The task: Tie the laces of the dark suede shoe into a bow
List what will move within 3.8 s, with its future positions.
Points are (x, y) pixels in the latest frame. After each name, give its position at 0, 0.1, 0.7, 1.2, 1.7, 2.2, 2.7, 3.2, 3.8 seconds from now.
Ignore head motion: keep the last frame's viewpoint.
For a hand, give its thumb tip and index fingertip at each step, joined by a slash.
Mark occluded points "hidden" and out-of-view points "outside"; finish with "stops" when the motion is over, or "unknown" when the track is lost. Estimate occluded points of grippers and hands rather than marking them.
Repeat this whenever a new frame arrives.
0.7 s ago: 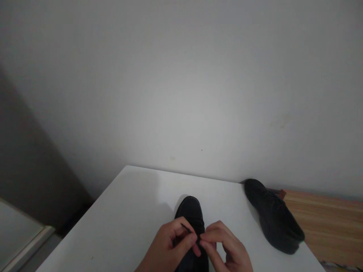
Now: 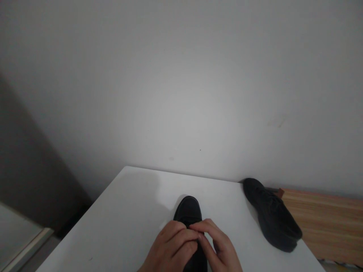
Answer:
left hand: (198, 249)/(201, 247) (194, 245)/(199, 246) (176, 229)/(175, 231) (196, 229)/(196, 216) (195, 235)/(194, 237) (200, 242)/(199, 237) (193, 237)/(195, 240) (190, 243)/(191, 241) (187, 236)/(198, 245)
right hand: (199, 235)/(190, 230) (199, 233)/(192, 233) (212, 239)/(210, 241) (197, 230)/(194, 236) (203, 227)/(200, 227) (203, 242)/(198, 241) (200, 241)/(196, 236) (202, 246)/(196, 245) (196, 233)/(191, 230)

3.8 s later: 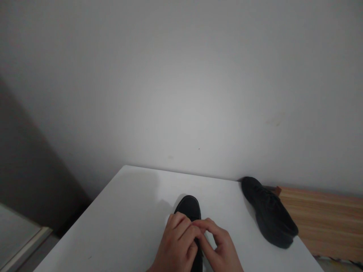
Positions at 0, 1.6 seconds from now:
left hand: (187, 233)/(198, 242) (184, 260)/(176, 217)
right hand: (196, 230)/(191, 228) (197, 261)/(202, 220)

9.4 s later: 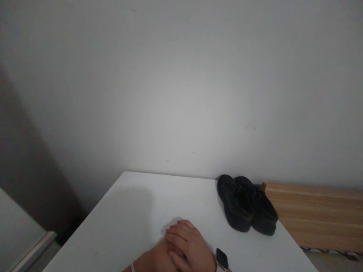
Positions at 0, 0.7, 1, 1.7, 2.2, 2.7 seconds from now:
dark suede lace-up shoe: (234, 203) (232, 211) (207, 226) (194, 217) (195, 216) (195, 221)
right hand: (173, 253)/(165, 238) (233, 226)/(233, 221) (209, 255)/(208, 252) (207, 232)/(204, 223) (209, 217)/(204, 216) (213, 219)/(210, 220)

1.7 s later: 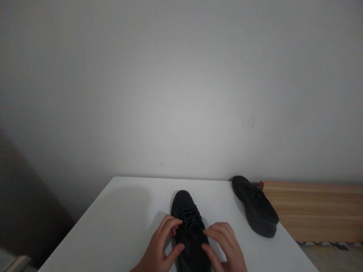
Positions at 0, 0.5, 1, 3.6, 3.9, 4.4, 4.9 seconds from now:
dark suede lace-up shoe: (190, 230) (191, 229) (191, 234) (180, 219) (181, 220) (181, 221) (176, 222)
left hand: (182, 244)/(183, 224) (181, 243)/(183, 223) (180, 243)/(182, 224) (159, 219)/(162, 226) (177, 226)/(180, 228) (176, 228)/(177, 224) (171, 222)/(171, 223)
right hand: (204, 247)/(201, 236) (207, 229)/(201, 229) (211, 229)/(208, 232) (220, 220)/(210, 232) (193, 221)/(190, 223) (194, 212)/(193, 220) (189, 217)/(186, 226)

